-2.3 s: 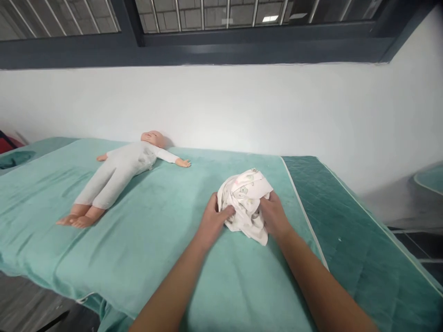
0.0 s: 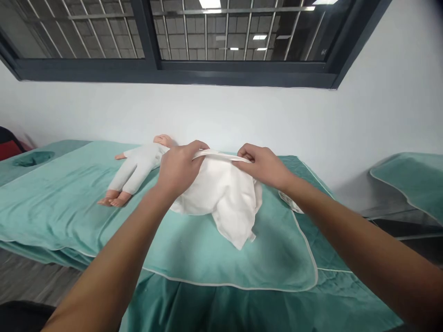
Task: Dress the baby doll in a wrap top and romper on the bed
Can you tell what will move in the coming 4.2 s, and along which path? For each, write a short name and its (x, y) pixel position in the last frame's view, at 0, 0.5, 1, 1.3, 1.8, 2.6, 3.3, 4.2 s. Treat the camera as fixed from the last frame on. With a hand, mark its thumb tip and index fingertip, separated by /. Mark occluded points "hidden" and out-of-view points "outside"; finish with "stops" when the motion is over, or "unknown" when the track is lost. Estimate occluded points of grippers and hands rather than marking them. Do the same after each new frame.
white printed wrap top: (220, 189) (231, 179) (232, 221) (224, 209) (223, 206) (223, 188) (216, 187) (220, 188)
left hand: (200, 156)/(207, 151) (178, 162)/(190, 150) (190, 180)/(182, 181) (204, 185)/(203, 179) (208, 186)/(202, 179) (211, 171)/(205, 170) (189, 178)/(189, 172) (166, 177)/(166, 171)
right hand: (235, 163)/(240, 164) (281, 160)/(269, 157) (281, 177)/(272, 178) (250, 184)/(241, 176) (235, 187)/(243, 179) (233, 173)/(240, 167) (232, 176)/(238, 171) (199, 178)/(202, 173)

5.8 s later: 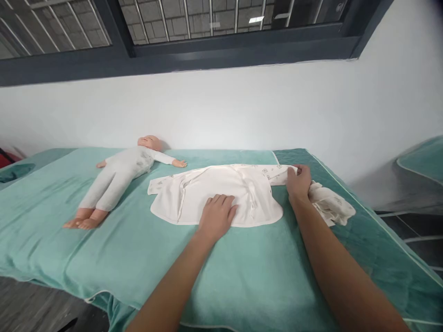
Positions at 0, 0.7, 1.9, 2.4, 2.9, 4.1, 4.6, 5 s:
baby doll with white cloth body: (126, 164) (126, 164) (119, 169) (173, 159) (216, 184) (223, 189) stops
white printed wrap top: (220, 191) (215, 196) (248, 199) (248, 199) (248, 199) (211, 205) (207, 204) (206, 201)
left hand: (235, 206)/(234, 199) (242, 182)/(246, 179) (104, 173)/(117, 178) (160, 166)/(170, 165) (205, 192)/(210, 189) (173, 183)/(177, 181) (172, 179)/(172, 183) (175, 179)/(173, 177)
right hand: (291, 167)/(292, 163) (278, 182)/(274, 175) unknown

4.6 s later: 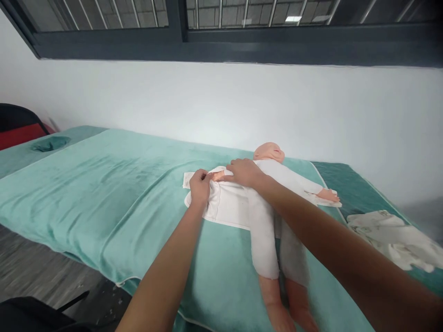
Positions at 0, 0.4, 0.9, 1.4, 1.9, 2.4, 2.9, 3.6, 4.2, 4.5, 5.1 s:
baby doll with white cloth body: (273, 192) (272, 192) (270, 188) (269, 185) (255, 182) (257, 187) (254, 187) stops
white printed wrap top: (235, 205) (234, 201) (228, 200) (225, 199) (223, 190) (243, 196) (236, 186) (243, 186) (247, 190) (253, 189) (280, 200)
left hand: (210, 174)/(210, 178) (213, 174)/(209, 171) (211, 175)/(211, 175) (216, 175)/(210, 173) (241, 155)/(237, 157) (281, 171)/(278, 173) (183, 184)/(189, 173) (221, 206)/(220, 195) (229, 222)/(228, 228) (240, 213)/(242, 196) (283, 169)/(277, 165)
right hand: (220, 178)/(230, 176) (236, 161)/(235, 159) (293, 175)/(292, 177) (292, 171)/(289, 166) (279, 175)/(284, 166) (276, 177)/(278, 168) (276, 177)/(278, 168) (273, 179)/(275, 170) stops

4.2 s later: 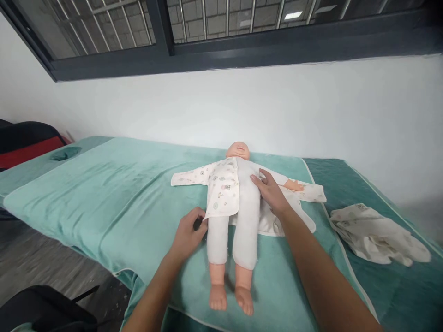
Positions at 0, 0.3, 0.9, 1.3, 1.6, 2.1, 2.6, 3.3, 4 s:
baby doll with white cloth body: (235, 185) (235, 185) (235, 187) (231, 182) (229, 176) (223, 176) (230, 182) (232, 188) (232, 188)
white printed wrap top: (224, 188) (227, 187) (254, 198) (271, 204) (270, 203) (265, 192) (270, 189) (231, 184) (232, 185)
left hand: (207, 218)/(206, 224) (213, 209)/(217, 194) (259, 167)/(257, 164) (277, 177)/(281, 173) (270, 171)/(274, 167) (256, 172)/(259, 172) (268, 165)/(271, 163) (207, 186)/(210, 183) (210, 218)/(211, 204)

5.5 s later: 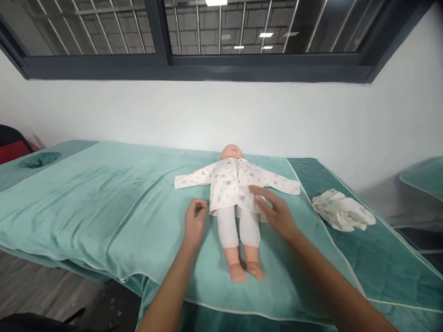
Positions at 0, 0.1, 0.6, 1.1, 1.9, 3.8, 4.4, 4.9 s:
baby doll with white cloth body: (235, 185) (235, 185) (237, 184) (242, 178) stops
white printed wrap top: (235, 184) (235, 184) (238, 182) (243, 177) stops
white printed romper: (343, 211) (343, 211) (343, 211) (343, 211) (358, 207) (354, 209) (354, 207) (312, 202)
left hand: (206, 207)/(206, 206) (203, 199)/(203, 195) (221, 176)/(227, 177) (225, 171)/(231, 171) (221, 189)/(217, 179) (202, 182)/(199, 177) (215, 199)/(219, 198) (275, 230)/(268, 191)
right hand: (256, 197)/(250, 191) (266, 183)/(262, 182) (258, 182)/(257, 181) (270, 176)/(261, 174) (339, 221)/(342, 204) (285, 196)/(288, 191) (344, 223)/(350, 209) (330, 170)/(323, 165)

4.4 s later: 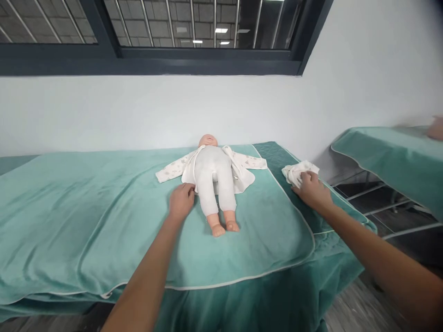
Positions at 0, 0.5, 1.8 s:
white printed romper: (300, 173) (254, 167) (186, 210)
left hand: (192, 192)/(196, 190) (236, 197)/(230, 169) (177, 141)/(181, 149)
right hand: (296, 188)/(298, 176) (266, 142)/(263, 140) (199, 175)/(183, 163)

